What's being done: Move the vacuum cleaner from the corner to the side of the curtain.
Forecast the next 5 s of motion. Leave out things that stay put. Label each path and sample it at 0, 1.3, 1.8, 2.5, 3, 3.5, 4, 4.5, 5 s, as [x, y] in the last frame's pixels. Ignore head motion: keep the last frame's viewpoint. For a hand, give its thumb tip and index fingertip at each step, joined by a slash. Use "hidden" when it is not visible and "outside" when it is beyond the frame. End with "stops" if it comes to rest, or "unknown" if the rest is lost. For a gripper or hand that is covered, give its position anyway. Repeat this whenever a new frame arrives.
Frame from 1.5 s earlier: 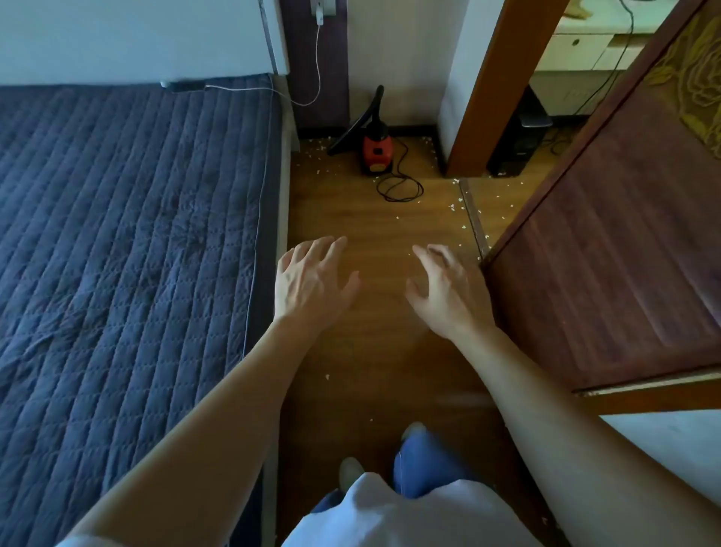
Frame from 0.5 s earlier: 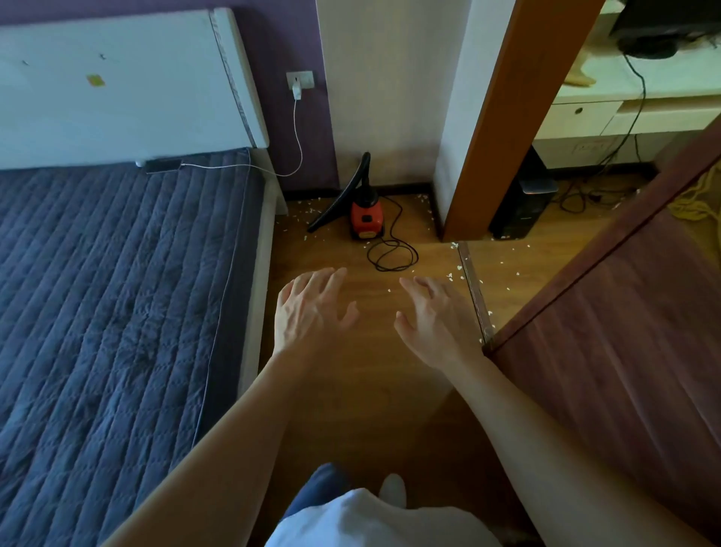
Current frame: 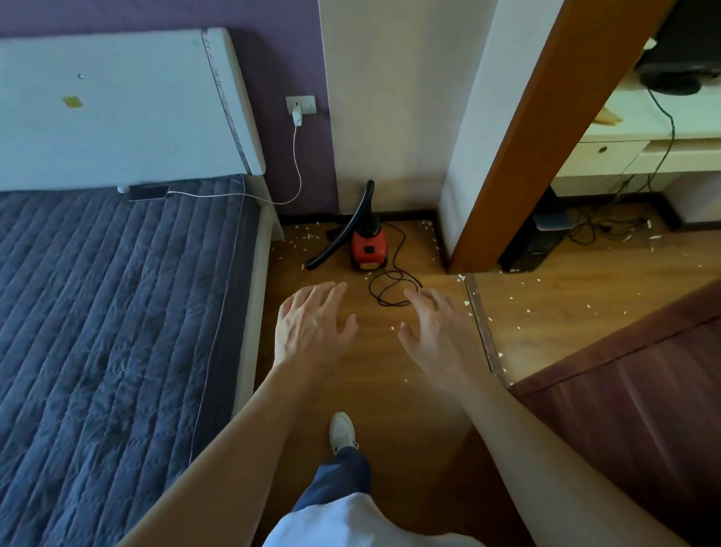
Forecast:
left hand: [353, 315]/[339, 283] [356, 124]/[347, 113] [360, 122]/[350, 113] [366, 179]/[359, 177] [377, 229]/[371, 222] [346, 224]/[338, 214] [337, 245]/[330, 244] [329, 258]/[315, 257] [328, 258]/[322, 260]
right hand: [400, 323]/[410, 290] [396, 130]/[400, 118] [402, 123]/[405, 113] [390, 171]/[392, 161] [384, 218]/[387, 211] [366, 226]/[370, 217] [365, 233]/[371, 223] [363, 232]/[371, 221] [361, 224]/[367, 220]

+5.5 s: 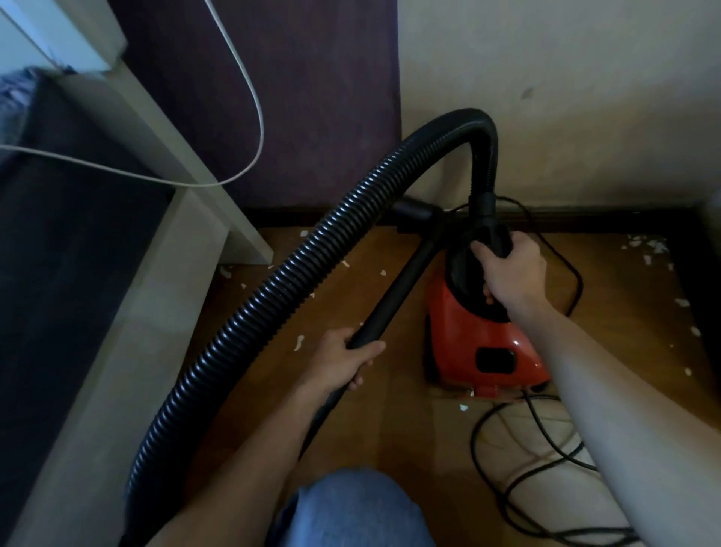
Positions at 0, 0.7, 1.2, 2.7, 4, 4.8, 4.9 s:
red vacuum cleaner with black hose: [477, 320] [518, 331] outside hidden hidden hidden hidden
left hand: [383, 344]/[375, 341] [409, 310]/[401, 313] outside/[451, 161] unknown
right hand: [478, 244]/[488, 248] [538, 245]/[548, 254] unknown

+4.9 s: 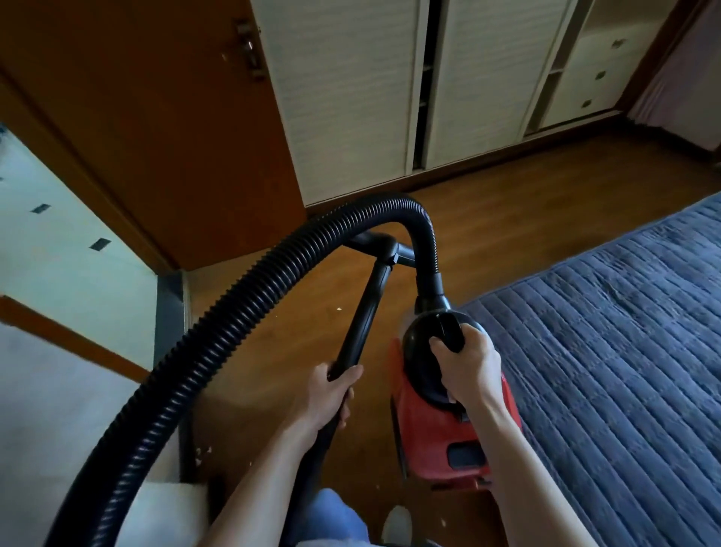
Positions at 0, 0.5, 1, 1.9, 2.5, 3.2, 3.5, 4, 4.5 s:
red vacuum cleaner with black hose: [442, 406] [386, 278] [364, 202] [431, 118] [454, 90] [486, 68] [522, 61] [578, 54] [620, 47]
left hand: [362, 367]/[352, 381] [327, 253]/[321, 264] [323, 182]/[319, 194] [399, 103]/[393, 111] [434, 72]/[427, 80] [473, 51]/[467, 64] [510, 46]/[503, 56] [561, 39]/[554, 47] [609, 32]/[601, 40]
right hand: [438, 340]/[443, 352] [392, 236]/[394, 241] [375, 167]/[377, 168] [444, 98]/[444, 102] [473, 75]/[479, 78] [507, 52]/[511, 56] [543, 45]/[547, 48] [598, 42]/[601, 45] [642, 40]/[644, 42]

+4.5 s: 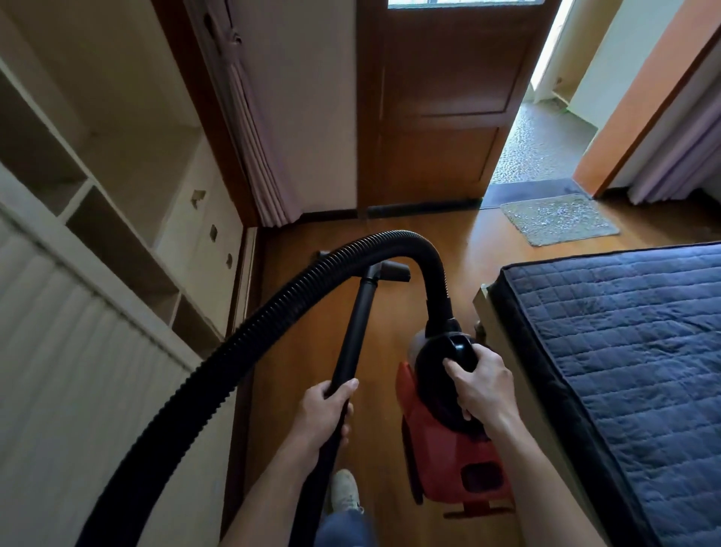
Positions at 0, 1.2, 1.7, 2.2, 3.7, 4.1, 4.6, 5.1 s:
red vacuum cleaner with black hose: [453, 426] [424, 177] [436, 149] [447, 111] [594, 97] [624, 88] [666, 92] outside
left hand: [357, 383]/[355, 400] [382, 159]/[378, 170] [404, 129]/[399, 137] [429, 97]/[423, 104] [586, 84]/[578, 88] [618, 77]/[612, 82] [660, 79]/[653, 83] outside/[714, 87]
right hand: [447, 361]/[451, 360] [430, 152]/[432, 154] [446, 132]/[448, 132] [465, 97]/[465, 100] [616, 91]/[615, 93] [649, 83]/[649, 85] [690, 86]/[689, 89] outside

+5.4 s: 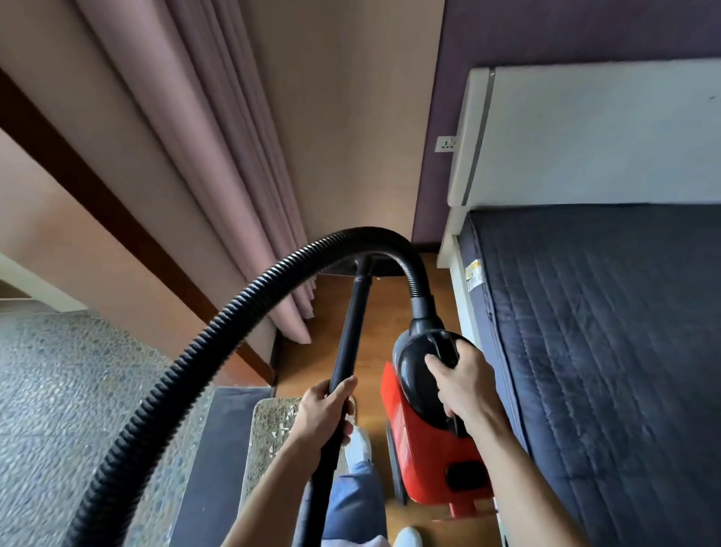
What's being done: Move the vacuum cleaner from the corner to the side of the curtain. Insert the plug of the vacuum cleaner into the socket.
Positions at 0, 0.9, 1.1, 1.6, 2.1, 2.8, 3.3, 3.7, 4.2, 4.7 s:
red vacuum cleaner with black hose: [436, 421] [398, 247] [397, 231] [407, 188] [398, 208] [387, 265] [383, 274] [381, 278] [381, 277] [382, 271]
left hand: [355, 382]/[351, 399] [343, 235]/[338, 246] [344, 219]/[339, 231] [358, 187]/[354, 194] [353, 212]/[351, 216] [351, 261]/[348, 265] [351, 266]/[347, 268] stops
right hand: [430, 359]/[439, 366] [402, 217]/[408, 220] [401, 202]/[406, 206] [405, 164]/[412, 171] [398, 194]/[401, 194] [386, 250]/[387, 250] [382, 260]/[383, 261] [381, 263]/[383, 264] [380, 263]/[384, 265] [352, 275]/[346, 263]

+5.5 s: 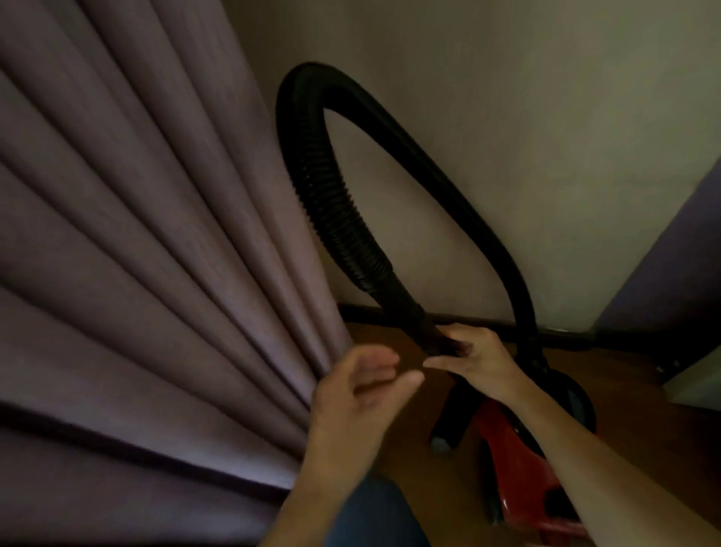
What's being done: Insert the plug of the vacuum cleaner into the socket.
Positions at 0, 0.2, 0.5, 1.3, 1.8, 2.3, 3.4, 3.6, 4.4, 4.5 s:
red vacuum cleaner with black hose: [530, 449] [535, 449] [544, 452] [560, 444] [562, 441] [554, 440] [556, 450] [559, 455] [559, 444] [559, 444]
left hand: [423, 385]/[404, 352] [441, 317]/[429, 268] [481, 289]/[477, 268] [525, 238]/[524, 213] [525, 194]/[516, 169] [521, 258]/[521, 240] [542, 326]/[511, 296] [555, 378]/[525, 365] outside outside
right hand: [425, 363]/[420, 332] [430, 355]/[424, 330] [451, 322]/[450, 299] [488, 283]/[489, 251] [491, 257]/[495, 237] [501, 292]/[502, 273] [509, 328]/[514, 303] [521, 350]/[526, 310] outside outside

